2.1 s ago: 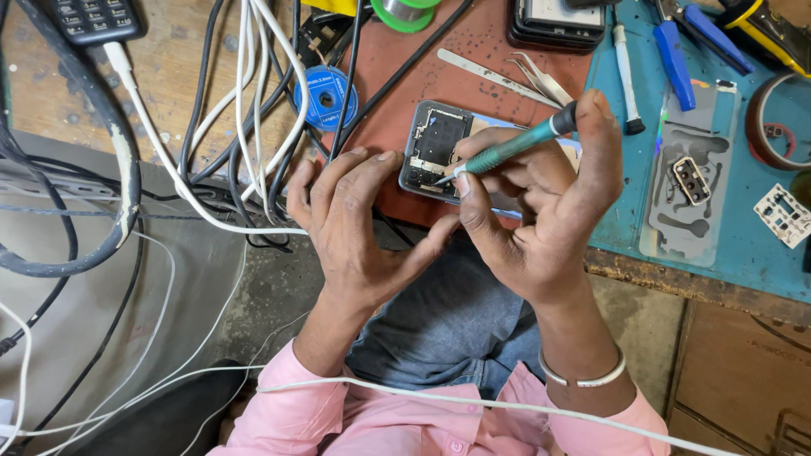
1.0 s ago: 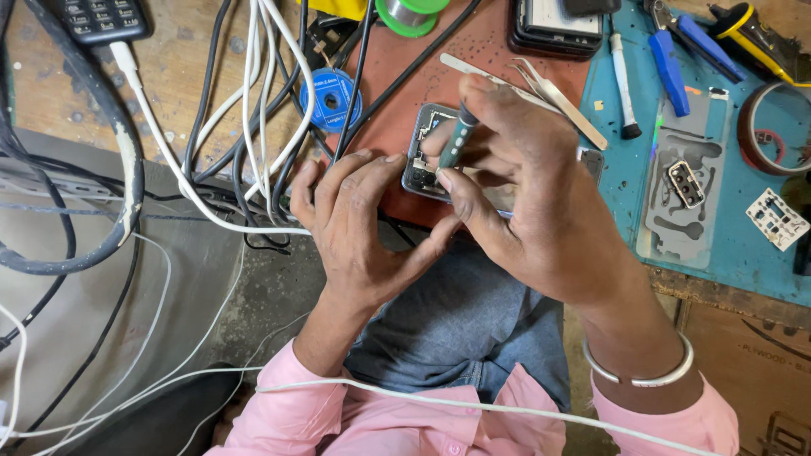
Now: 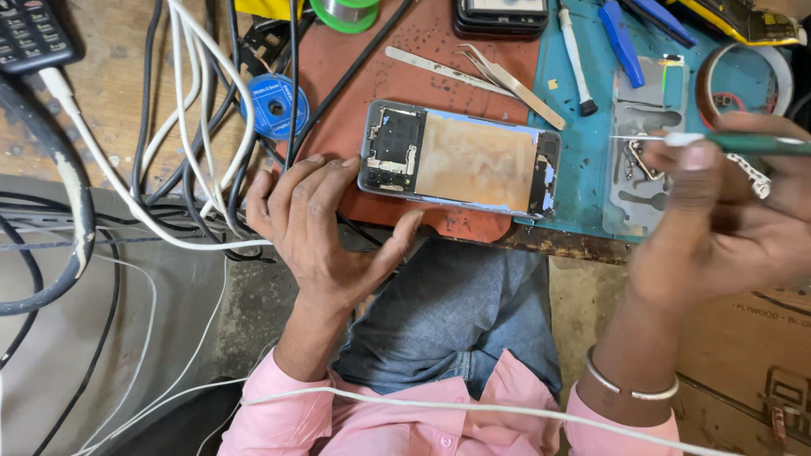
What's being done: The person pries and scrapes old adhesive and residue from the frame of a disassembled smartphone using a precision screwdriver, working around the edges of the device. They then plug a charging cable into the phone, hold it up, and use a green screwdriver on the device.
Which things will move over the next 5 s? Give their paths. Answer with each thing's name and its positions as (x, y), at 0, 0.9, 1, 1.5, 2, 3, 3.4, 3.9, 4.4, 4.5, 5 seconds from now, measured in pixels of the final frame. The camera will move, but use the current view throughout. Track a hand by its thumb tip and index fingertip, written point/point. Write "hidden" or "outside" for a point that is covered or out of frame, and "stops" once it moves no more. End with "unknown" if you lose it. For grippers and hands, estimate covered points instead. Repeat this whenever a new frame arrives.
green precision screwdriver: (741, 143) (766, 199) (765, 198) (766, 195) (475, 78) (456, 83) (457, 86) (456, 85) (447, 94) stops
right hand: (667, 169)/outside (709, 210)/outside (711, 208)/outside (706, 205)/outside (431, 98)/(558, 24) (415, 105)/(527, 38) (424, 106)/(534, 47) (419, 107)/(536, 45) (408, 122)/(520, 60) (408, 121)/(518, 59) (410, 122)/(513, 63)

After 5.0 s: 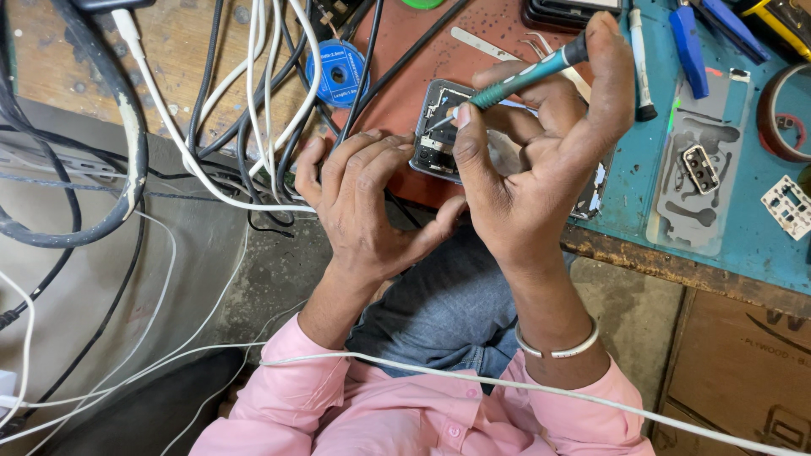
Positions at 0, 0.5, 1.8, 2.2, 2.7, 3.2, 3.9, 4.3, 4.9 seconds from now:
green precision screwdriver: (514, 84) (459, 90) (446, 55) (436, 68) (438, 70) (434, 83) (560, 206) (616, 261) (611, 249)
left hand: (461, 190)/(405, 147) (455, 187)/(405, 146) (458, 189)/(400, 146) (453, 189)/(401, 151) (447, 193)/(413, 161) (442, 193)/(409, 161) (442, 195)/(410, 169) (438, 196)/(405, 168) (436, 206)/(400, 182)
right hand: (468, 110)/(597, 59) (436, 123)/(506, 60) (441, 123)/outside (417, 113)/(475, 14) (405, 113)/(462, 7) (414, 117)/(477, 28) (740, 265)/outside (711, 293)/outside (701, 282)/outside

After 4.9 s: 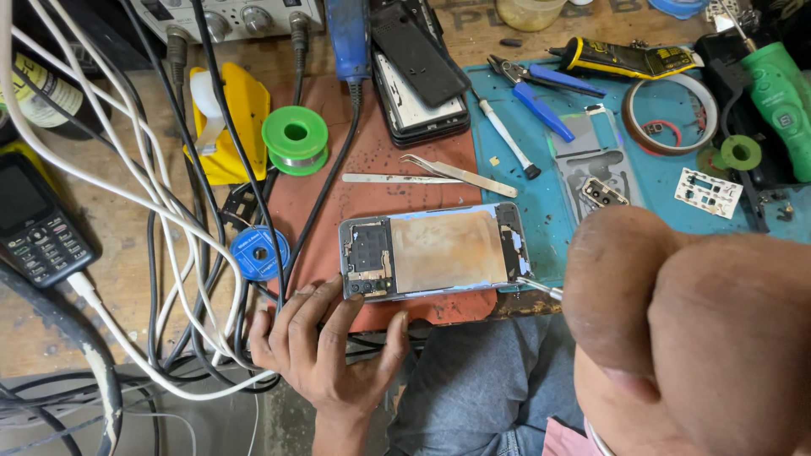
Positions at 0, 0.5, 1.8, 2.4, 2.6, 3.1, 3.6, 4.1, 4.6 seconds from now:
green precision screwdriver: (558, 294) (562, 299) (753, 277) (740, 173) (725, 182) (713, 189) (692, 190) (697, 177) (570, 165)
left hand: (399, 306)/(356, 300) (396, 308)/(353, 297) (397, 302)/(355, 294) (396, 301)/(354, 294) (395, 301)/(354, 294) (396, 298)/(356, 294) (397, 295)/(357, 287) (396, 291)/(355, 283) (421, 282)/(387, 271)
right hand: (648, 297)/(739, 270) (656, 308)/(724, 280) (689, 286)/(699, 228) (706, 194)/(810, 179) (681, 215)/(808, 185) (681, 215)/(759, 194) (669, 203)/(696, 191) (666, 180)/(701, 173) (557, 181)/(651, 117)

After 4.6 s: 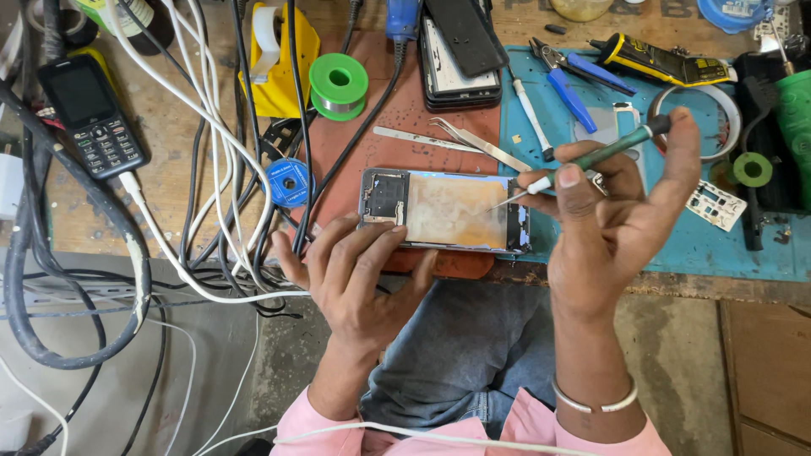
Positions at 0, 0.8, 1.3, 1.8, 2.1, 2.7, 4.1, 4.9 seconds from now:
green precision screwdriver: (589, 160) (548, 180) (548, 190) (532, 166) (468, 166) (436, 105) (617, 128) (606, 145)
left hand: (429, 247)/(400, 228) (460, 242)/(446, 233) (459, 242)/(444, 236) (440, 254)/(374, 218) (418, 254)/(352, 219) (427, 256)/(366, 244) (424, 259)/(362, 246) (414, 258)/(356, 245)
right hand: (573, 171)/(675, 126) (535, 193)/(620, 134) (524, 206)/(630, 147) (509, 181)/(612, 130) (450, 189)/(534, 126) (421, 137)/(485, 65) (588, 154)/(713, 121) (586, 173)/(696, 144)

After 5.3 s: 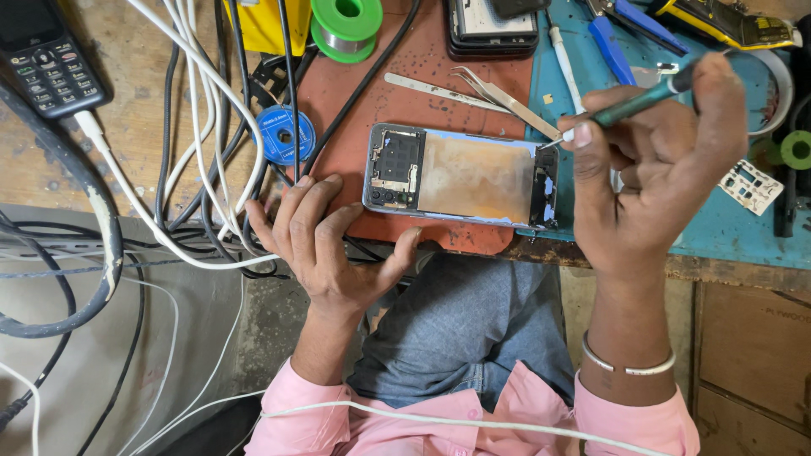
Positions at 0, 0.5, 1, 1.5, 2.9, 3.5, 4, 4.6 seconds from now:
green precision screwdriver: (623, 110) (599, 101) (601, 106) (571, 106) (556, 107) (785, 153) (756, 198) (744, 193)
disassembled smartphone: (460, 176) (460, 176) (460, 175) (427, 177) stops
left hand: (417, 224)/(358, 207) (430, 225)/(364, 192) (574, 254)/(531, 132) (528, 232)/(494, 145) (538, 235)/(493, 168) (543, 241)/(503, 149) (541, 244)/(505, 155) (539, 244)/(489, 155)
right hand: (583, 139)/(697, 98) (567, 134)/(669, 64) (571, 130)/(667, 72) (522, 132)/(630, 57) (524, 144)/(624, 65) (679, 170)/outside (683, 221)/outside (682, 203)/outside

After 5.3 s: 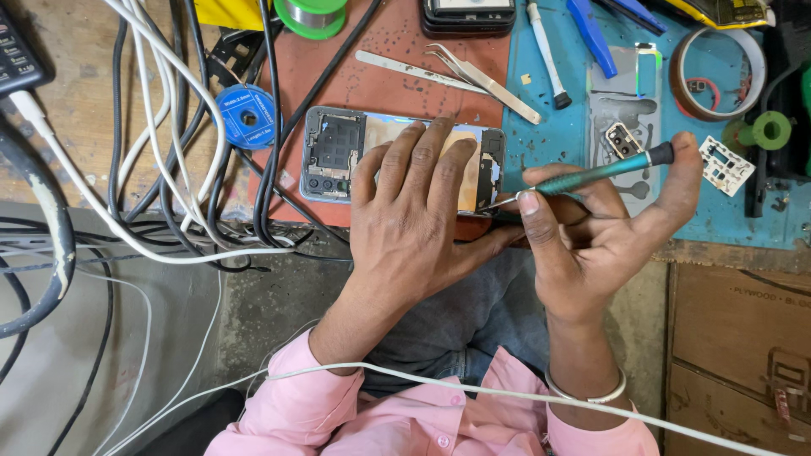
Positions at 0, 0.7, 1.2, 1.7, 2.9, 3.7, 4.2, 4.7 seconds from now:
green precision screwdriver: (583, 179) (586, 190) (598, 189) (579, 194) (534, 177) (532, 173) (677, 173) (721, 133)
left hand: (515, 226)/(460, 138) (501, 242)/(477, 210) (496, 245)/(476, 211) (494, 249)/(465, 220) (480, 229)/(465, 218) (471, 234)/(474, 211) (476, 229)/(470, 215) (474, 228)/(469, 216)
right hand: (537, 193)/(679, 151) (533, 208)/(680, 178) (542, 204)/(706, 178) (520, 208)/(667, 181) (494, 202)/(579, 131) (499, 198)/(591, 130) (603, 195)/(763, 165) (679, 169)/outside

